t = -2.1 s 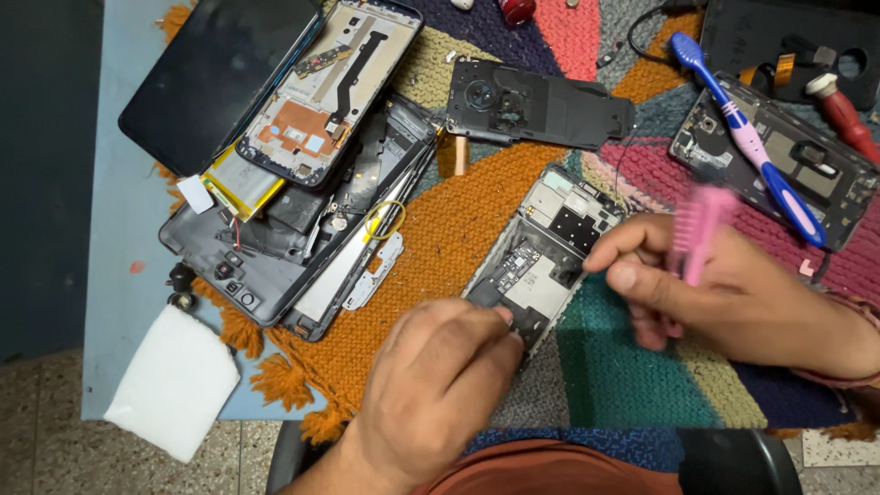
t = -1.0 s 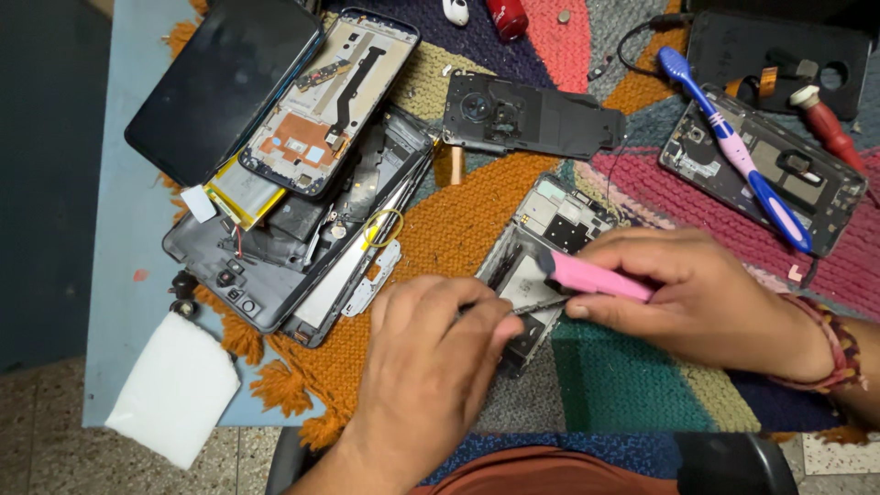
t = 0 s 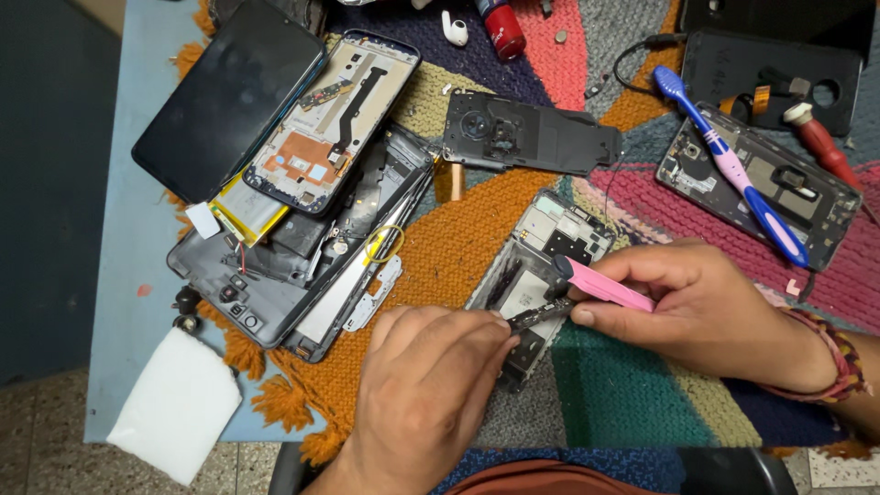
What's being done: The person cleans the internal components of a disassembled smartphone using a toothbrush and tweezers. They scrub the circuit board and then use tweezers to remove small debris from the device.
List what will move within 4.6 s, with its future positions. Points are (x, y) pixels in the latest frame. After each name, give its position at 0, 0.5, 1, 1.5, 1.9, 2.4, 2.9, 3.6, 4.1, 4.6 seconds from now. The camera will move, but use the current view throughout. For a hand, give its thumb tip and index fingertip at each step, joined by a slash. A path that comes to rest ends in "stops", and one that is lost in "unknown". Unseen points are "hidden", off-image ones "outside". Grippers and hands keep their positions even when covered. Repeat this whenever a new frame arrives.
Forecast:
pink utility knife: (605, 286) (716, 211) (701, 314) (676, 360) (673, 369) (670, 379) (682, 364) (718, 287) (717, 283) (709, 275)
small black circuit board: (531, 318) (516, 302) (513, 303) (510, 300) (510, 300) (511, 302) (513, 304) (523, 306) stops
left hand: (507, 347)/(501, 330) (506, 335)/(501, 309) (505, 339)/(495, 327) (504, 336)/(494, 324) (503, 337)/(495, 323) (505, 337)/(496, 326) (506, 337)/(500, 325) (495, 351)/(507, 317) (491, 346)/(509, 315) (487, 345)/(503, 314)
right hand: (590, 323)/(573, 301) (706, 203)/(660, 245) (609, 315)/(630, 307) (596, 349)/(615, 338) (591, 346)/(617, 338) (596, 366)/(606, 334) (594, 352)/(611, 330) (606, 315)/(621, 303) (608, 320)/(621, 308) (606, 319)/(615, 301)

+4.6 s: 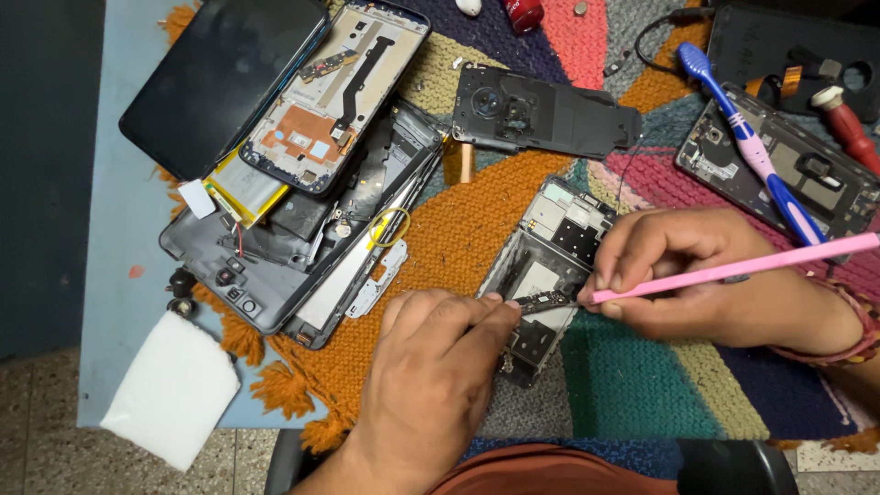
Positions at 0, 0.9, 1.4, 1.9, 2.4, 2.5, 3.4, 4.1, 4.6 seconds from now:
pink utility knife: (729, 271) (729, 349) (740, 327) hidden hidden hidden (788, 330) (745, 320) (743, 301)
left hand: (495, 339)/(513, 308) (494, 336)/(513, 305) (498, 341)/(516, 308) (502, 339)/(521, 307) (507, 337)/(523, 306) (508, 337)/(524, 306) (509, 346)/(523, 309) (526, 347)/(522, 323) (522, 338)/(518, 312)
right hand: (617, 314)/(628, 296) (589, 343)/(604, 326) (620, 343)/(622, 319) (699, 339)/(698, 316) (706, 348)/(711, 329) (704, 349)/(711, 331) (677, 353)/(696, 340) (625, 345)/(634, 336) (610, 321)/(626, 296)

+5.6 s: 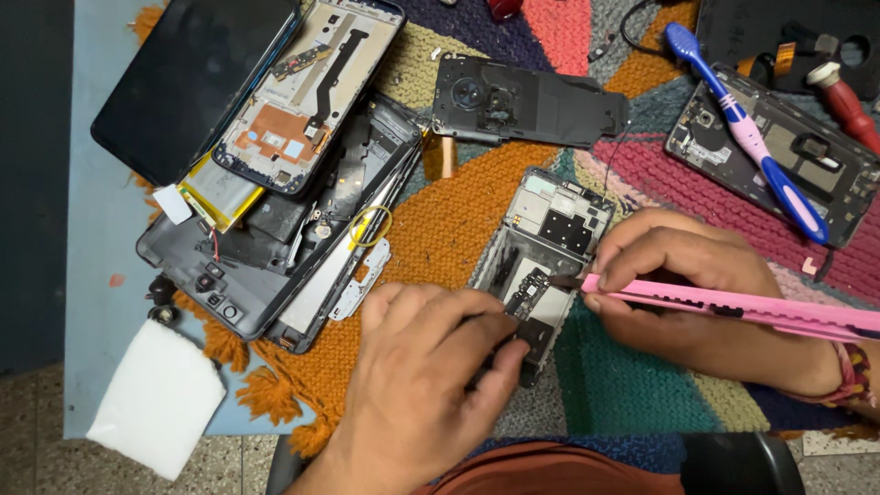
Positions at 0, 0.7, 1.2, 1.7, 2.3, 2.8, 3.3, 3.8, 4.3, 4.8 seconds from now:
pink utility knife: (732, 305) (728, 304) (733, 301) (744, 292) (742, 339) (739, 329) (742, 334) (742, 319) (739, 319) (739, 328)
left hand: (519, 357)/(509, 323) (521, 350)/(504, 322) (519, 346)/(490, 315) (515, 343)/(501, 320) (501, 334)/(505, 296) (507, 344)/(513, 318) (507, 347)/(517, 319) (503, 338)/(509, 301) (501, 338)/(511, 302) (499, 332)/(500, 286)
right hand: (594, 309)/(606, 290) (595, 312)/(603, 289) (600, 306)/(610, 285) (614, 303)/(622, 286) (612, 332)/(617, 315) (611, 321)/(621, 313) (613, 334)/(622, 322) (607, 322)/(617, 315) (608, 319)/(615, 312) (607, 325)/(609, 312)

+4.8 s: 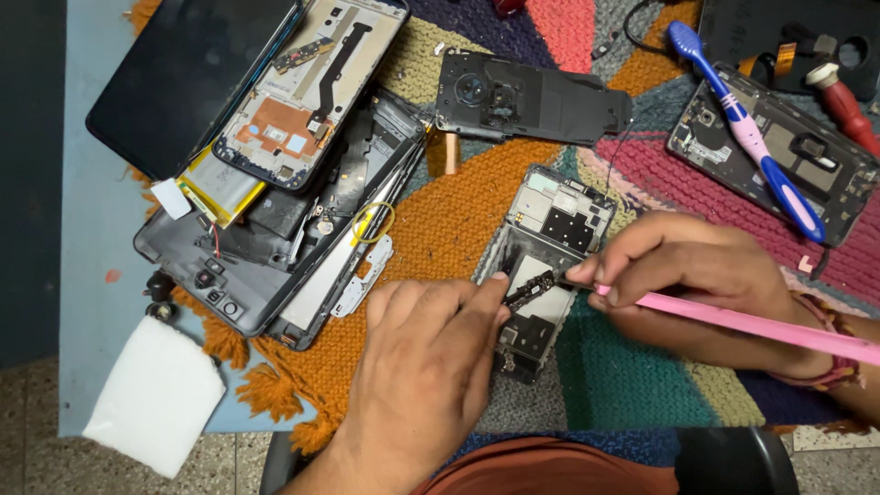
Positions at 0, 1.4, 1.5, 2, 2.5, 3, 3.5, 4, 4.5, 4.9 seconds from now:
pink utility knife: (740, 323) (741, 329) (742, 327) (741, 307) (737, 319) (735, 318) (721, 305) (712, 317) (703, 334) (697, 337)
left hand: (503, 326)/(505, 280) (510, 326)/(504, 285) (516, 335)/(503, 283) (520, 339)/(502, 281) (523, 347)/(505, 286) (512, 361)/(491, 324) (540, 415)/(496, 327) (516, 387)/(503, 331) (519, 382)/(506, 325) (520, 385)/(505, 324)
right hand: (609, 320)/(611, 307) (612, 317)/(608, 299) (608, 317)/(609, 299) (607, 309)/(614, 292) (611, 324)/(613, 307) (601, 311)/(604, 292) (594, 309)/(600, 283) (591, 314)/(601, 286) (586, 342)/(589, 314) (584, 342)/(583, 317)

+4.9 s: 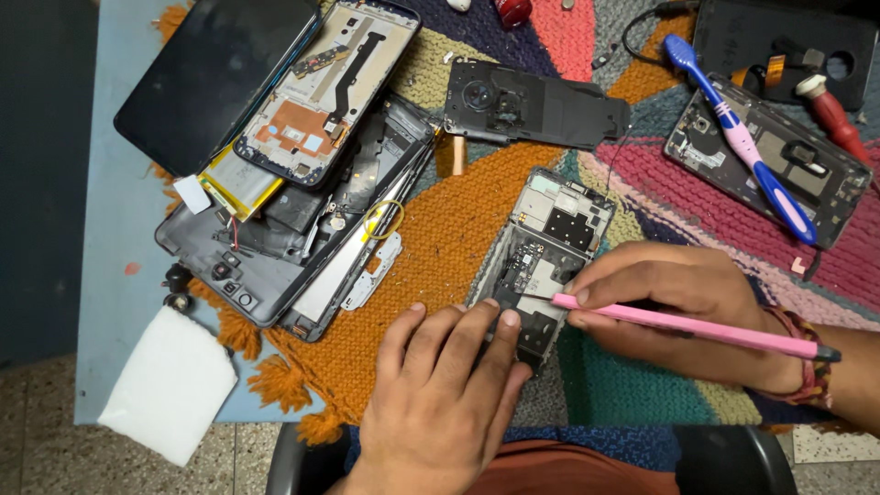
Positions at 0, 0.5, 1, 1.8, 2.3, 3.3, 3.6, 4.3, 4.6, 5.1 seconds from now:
pink utility knife: (690, 326) (675, 362) (621, 398) (676, 355) (684, 340) (675, 369) (737, 284) (748, 251) (734, 261) (725, 265)
left hand: (523, 373)/(509, 315) (521, 372)/(511, 313) (521, 370)/(508, 311) (520, 370)/(507, 313) (522, 370)/(507, 316) (521, 371)/(506, 316) (521, 376)/(516, 323) (522, 377)/(512, 327) (525, 378)/(520, 329) (526, 378)/(522, 329)
right hand: (584, 334)/(583, 308) (569, 336)/(582, 320) (570, 357)/(565, 341) (576, 341)/(576, 315) (573, 333)/(573, 309) (580, 350)/(586, 331) (621, 271)/(628, 252) (631, 240)/(627, 227) (623, 249)/(621, 232) (617, 255)/(615, 238)

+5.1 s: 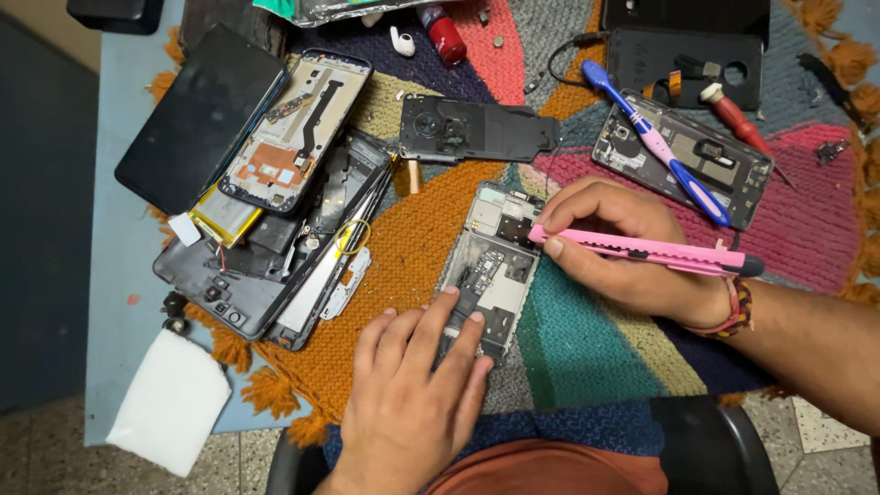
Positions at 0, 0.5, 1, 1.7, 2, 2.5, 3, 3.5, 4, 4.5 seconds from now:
pink utility knife: (641, 250) (640, 253) (646, 260) (645, 277) (646, 286) (677, 281) (668, 273) (661, 292) (630, 339) (614, 346)
left hand: (485, 365)/(476, 320) (486, 368)/(476, 322) (482, 359)/(470, 317) (473, 330)/(459, 291) (475, 328)/(459, 291) (467, 320)/(457, 292) (462, 317)/(454, 287) (463, 316)/(450, 303) stops
right hand: (554, 249)/(551, 235) (552, 248)/(551, 235) (558, 259)/(558, 245) (552, 276)/(552, 262) (552, 278)/(554, 265) (573, 282)/(567, 273) (555, 297)/(555, 290) (549, 302)/(563, 277) (528, 306)/(549, 283) (524, 307)/(542, 290)

